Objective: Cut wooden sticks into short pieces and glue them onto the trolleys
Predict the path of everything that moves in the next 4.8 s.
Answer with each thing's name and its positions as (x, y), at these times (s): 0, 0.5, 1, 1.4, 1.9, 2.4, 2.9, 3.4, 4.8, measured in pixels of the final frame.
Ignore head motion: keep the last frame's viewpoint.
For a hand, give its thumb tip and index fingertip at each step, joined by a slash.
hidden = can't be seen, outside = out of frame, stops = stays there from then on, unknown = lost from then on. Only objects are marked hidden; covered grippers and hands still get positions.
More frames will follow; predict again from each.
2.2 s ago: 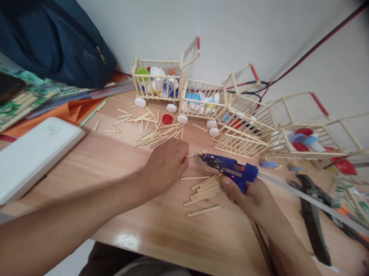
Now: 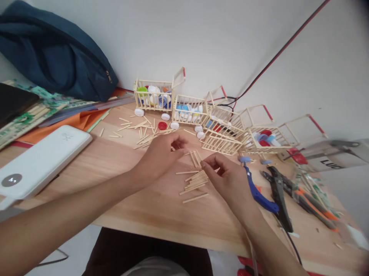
left hand: (188, 152)/(189, 147) (182, 157)/(182, 161) (185, 160)/(182, 163) (184, 159)/(181, 162) (182, 158)/(181, 162) (183, 158)/(182, 162) (183, 158)/(182, 162) (182, 157)/(184, 159) (186, 160)/(186, 161)
right hand: (204, 163)/(204, 169) (201, 161)/(201, 163) (196, 161)/(200, 165) (189, 163)/(194, 167) (199, 165)/(198, 167) (199, 164)/(198, 165) (198, 163)/(197, 165) (198, 163)/(197, 164) (195, 162)/(198, 164)

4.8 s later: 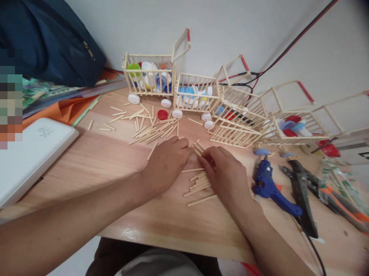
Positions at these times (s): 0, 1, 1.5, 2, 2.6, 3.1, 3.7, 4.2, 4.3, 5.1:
left hand: (191, 157)/(191, 156) (192, 157)/(190, 157) (188, 154)/(189, 153) (188, 155)/(186, 160) (188, 157)/(185, 161) (187, 156)/(185, 160) (187, 155)/(186, 159) (187, 155)/(186, 159) (186, 155)/(186, 159) (188, 150)/(187, 156)
right hand: (202, 158)/(205, 160) (206, 163)/(200, 156) (203, 164)/(197, 152) (201, 164)/(195, 153) (199, 163)/(196, 153) (207, 159)/(201, 149) (207, 158)/(208, 160) (203, 160)/(202, 159) (202, 160)/(201, 160) (204, 156)/(203, 157)

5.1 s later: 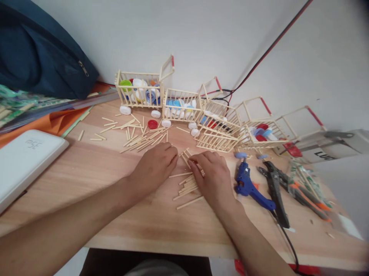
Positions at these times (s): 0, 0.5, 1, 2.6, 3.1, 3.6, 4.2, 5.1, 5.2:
blue hot glue gun: (246, 183) (246, 183) (246, 183) (247, 188) (250, 188) (258, 188) (272, 188) (224, 159) (217, 158)
short wooden stick: hidden hidden hidden (173, 151) (174, 150) (173, 146) (175, 148) (177, 165) (177, 167)
left hand: (176, 157)/(175, 162) (165, 145)/(164, 147) (162, 146)/(162, 149) (169, 153)/(173, 153) (168, 152)/(172, 152) (170, 149)/(173, 147) (170, 151)/(172, 150) (170, 159)/(173, 163) (171, 163)/(174, 168)
right hand: (191, 162)/(190, 163) (191, 163)/(188, 165) (191, 163)/(188, 166) (269, 203)/(264, 196) (258, 200)/(264, 199) unknown

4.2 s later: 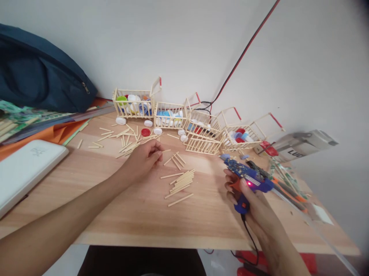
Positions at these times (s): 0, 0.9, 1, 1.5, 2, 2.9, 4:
blue hot glue gun: (248, 181) (203, 158) (197, 157) (197, 158) (196, 160) stops
short wooden stick: (165, 151) (167, 166) (167, 167) (163, 172) stops
left hand: (161, 154)/(162, 153) (161, 161)/(164, 164) (162, 164)/(165, 169) (166, 170)/(166, 177) (164, 170)/(166, 179) (163, 170)/(165, 178) (163, 170)/(164, 175)
right hand: (238, 178)/(229, 173) (198, 161)/(197, 176) (194, 159)/(194, 176) (194, 163)/(194, 177) (192, 164)/(194, 179) (190, 165)/(193, 180) (189, 167)/(196, 183)

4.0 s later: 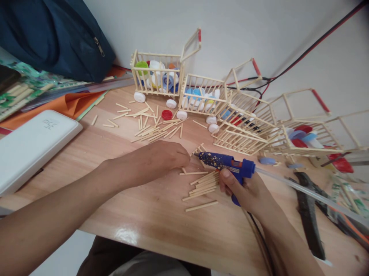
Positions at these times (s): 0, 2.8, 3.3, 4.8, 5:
blue hot glue gun: (232, 166) (234, 167) (260, 182) (262, 196) (262, 196)
short wooden stick: (184, 169) (183, 170) (191, 162) hidden hidden
left hand: (185, 167)/(185, 173) (184, 165)/(185, 172) (187, 155)/(190, 160) (194, 160)/(187, 156) (187, 156)/(186, 158)
right hand: (220, 169)/(224, 190) (222, 172)/(229, 187) (260, 197)/(268, 192) (223, 162)/(220, 163) (221, 163)/(217, 164)

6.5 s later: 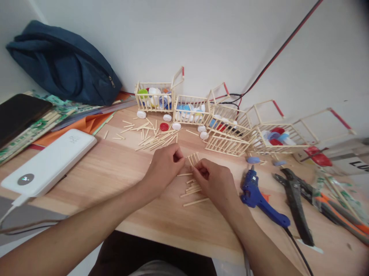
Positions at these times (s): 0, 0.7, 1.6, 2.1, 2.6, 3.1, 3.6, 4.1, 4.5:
right hand: (194, 169)/(195, 173) (193, 169)/(195, 173) (194, 169)/(190, 161) (199, 166)/(196, 160) (197, 168)/(196, 166) (197, 167)/(195, 167) (198, 168)/(193, 163) (192, 169)/(189, 161) (193, 169)/(190, 165)

